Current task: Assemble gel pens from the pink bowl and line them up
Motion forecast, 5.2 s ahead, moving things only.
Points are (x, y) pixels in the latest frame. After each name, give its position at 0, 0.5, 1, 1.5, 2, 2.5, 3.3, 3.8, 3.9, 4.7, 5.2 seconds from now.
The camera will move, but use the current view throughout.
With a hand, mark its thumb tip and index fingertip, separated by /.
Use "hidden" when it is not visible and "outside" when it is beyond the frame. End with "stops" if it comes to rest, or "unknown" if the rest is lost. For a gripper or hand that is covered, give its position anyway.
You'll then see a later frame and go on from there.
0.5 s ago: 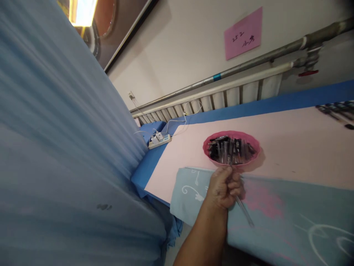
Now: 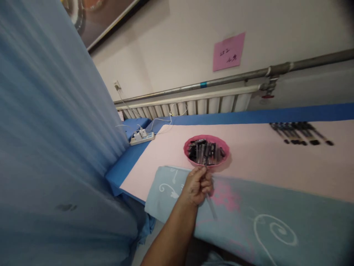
clear pen barrel: (210, 202) (214, 168) (205, 138) (207, 120) (214, 135) (224, 139) (223, 141) (223, 143) (223, 144) (186, 136) (190, 132)
black ink refill: hidden (219, 134) (237, 106) (218, 126) (244, 111) (243, 111) (244, 111) (242, 113) (231, 122) (185, 131) (186, 130)
left hand: (208, 168)/(203, 172) (218, 143)/(213, 152) (190, 111)/(195, 110) (204, 114)/(205, 115) (216, 133)/(218, 133) (223, 132)/(226, 135) (221, 134)/(226, 138) (222, 134)/(227, 140) (221, 134)/(225, 139) (185, 129)/(187, 127) (187, 128)/(187, 127)

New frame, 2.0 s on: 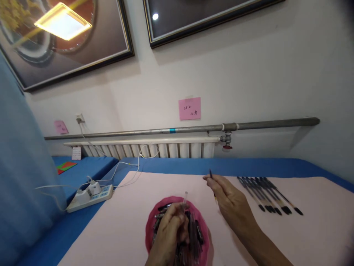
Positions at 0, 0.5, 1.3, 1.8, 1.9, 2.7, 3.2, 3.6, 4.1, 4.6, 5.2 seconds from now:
clear pen barrel: (183, 213) (195, 226) (196, 227) (196, 229) (196, 231) (146, 212) (153, 203) (151, 206) (172, 221) (189, 223) (185, 220)
black ink refill: (213, 183) (212, 185) (213, 185) (211, 187) (201, 199) (144, 201) (147, 197) (147, 200) (171, 210) hidden hidden
left hand: (185, 211)/(188, 206) (193, 214)/(197, 212) (191, 215)/(198, 215) (192, 216)/(200, 218) (191, 215)/(198, 216) (145, 198)/(148, 193) (149, 196)/(149, 192) (148, 196)/(148, 193) (171, 205)/(176, 201) (189, 224)/(194, 220) (188, 218)/(190, 217)
right hand: (209, 179)/(207, 184) (212, 177)/(207, 185) (212, 176)/(209, 186) (209, 178)/(206, 189) (199, 187)/(200, 199) (196, 202)/(193, 209) (186, 218)/(178, 218) (186, 219)/(183, 223) (191, 197)/(183, 191) (192, 190)/(192, 185) (190, 193)/(189, 187)

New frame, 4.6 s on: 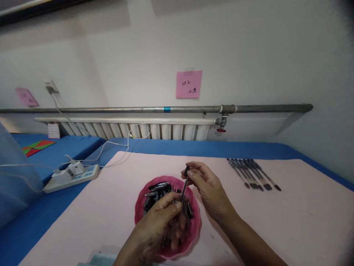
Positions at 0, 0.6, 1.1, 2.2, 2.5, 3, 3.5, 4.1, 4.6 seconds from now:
clear pen barrel: (181, 201) (178, 198) (172, 200) (147, 195) (150, 194) (152, 194) (154, 195) stops
black pen grip tip: (187, 171) (183, 173) (179, 176) (150, 171) (153, 172) (155, 172) (158, 173) stops
left hand: (182, 202)/(186, 198) (180, 197)/(183, 195) (175, 188)/(177, 197) (151, 177)/(155, 182) (154, 179)/(159, 184) (156, 180)/(161, 185) (158, 181)/(162, 186) stops
right hand: (188, 169)/(187, 165) (185, 172)/(184, 167) (179, 176)/(181, 170) (191, 183)/(185, 188) (181, 203)/(175, 211) (189, 195)/(184, 197) (186, 201)/(178, 201) (182, 202)/(178, 203) (183, 207)/(184, 215)

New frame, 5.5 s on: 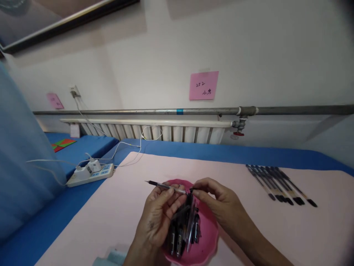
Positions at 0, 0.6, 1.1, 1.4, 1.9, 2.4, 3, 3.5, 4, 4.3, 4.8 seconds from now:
clear pen barrel: (171, 188) (173, 189) (173, 190) (173, 190) (171, 189) (173, 190) (170, 189) (183, 192) (190, 202) (222, 176) (223, 175)
black pen grip tip: (153, 183) (154, 183) (156, 184) (155, 183) (155, 182) (156, 180) (161, 173) (178, 174) (196, 180) (203, 181) (207, 179)
black pen end plug: (191, 191) (188, 193) (189, 195) (189, 196) (189, 197) (188, 198) hidden hidden hidden (243, 172) (241, 170)
left hand: (176, 188)/(172, 186) (177, 188)/(174, 186) (181, 188)/(176, 187) (181, 188)/(175, 188) (179, 187)/(174, 187) (180, 189)/(174, 188) (176, 188)/(174, 185) (189, 197)/(188, 190) (190, 197)/(192, 204) (166, 183)/(167, 186) (171, 195)/(173, 190)
right hand: (197, 189)/(194, 189) (192, 194)/(187, 194) (192, 192)/(187, 189) (190, 196)/(190, 203) (189, 199)/(188, 200) (189, 200)/(189, 208) (202, 212)/(204, 229) (195, 192)/(187, 194) (198, 193)/(188, 187) (209, 177)/(208, 180) (213, 173)/(213, 176)

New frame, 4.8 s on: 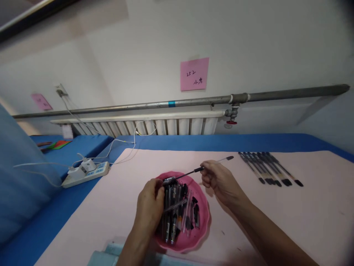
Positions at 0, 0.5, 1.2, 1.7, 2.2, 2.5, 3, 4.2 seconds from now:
clear pen barrel: (213, 164) (197, 175) (208, 181) (213, 181) (216, 182) (214, 183) (189, 199) (190, 197)
black pen grip tip: (198, 169) (183, 182) (196, 164) (200, 162) (201, 161) (198, 163) (175, 187) (177, 185)
black pen end plug: (230, 158) (214, 167) (223, 202) (227, 202) (232, 204) (230, 203) hidden hidden
left hand: (164, 187)/(166, 183) (174, 186)/(173, 185) (177, 190)/(184, 185) (183, 191)/(185, 193) (190, 190)/(194, 189) (183, 180)/(179, 181) (165, 177)/(161, 175) (173, 178)/(166, 175)
right hand: (203, 163)/(204, 166) (192, 179)/(189, 176) (198, 172)/(193, 161) (203, 170)/(197, 158) (206, 171)/(197, 157) (202, 170)/(194, 160) (178, 192)/(168, 184) (180, 189)/(181, 191)

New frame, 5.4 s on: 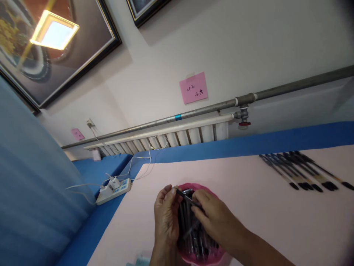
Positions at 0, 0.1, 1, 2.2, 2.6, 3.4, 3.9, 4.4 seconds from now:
clear pen barrel: (197, 205) (197, 204) (202, 204) (210, 195) (210, 193) (199, 198) (202, 203) (270, 183)
black pen grip tip: hidden hidden hidden (194, 182) (195, 181) (187, 195) hidden hidden
pen cap with black clip: hidden hidden hidden hidden hidden (170, 187) (182, 191) (251, 173)
left hand: (176, 188)/(170, 186) (176, 188)/(170, 186) (179, 189)/(173, 187) (178, 192)/(179, 187) (184, 201)/(190, 194) (172, 187)/(168, 185) (185, 192)/(182, 192) (189, 197)/(188, 192)
right hand: (193, 205)/(191, 206) (193, 202)/(192, 207) (195, 202)/(194, 204) (201, 190)/(202, 197) (202, 188)/(201, 195) (196, 200)/(192, 205) (200, 201)/(194, 200) (269, 182)/(260, 181)

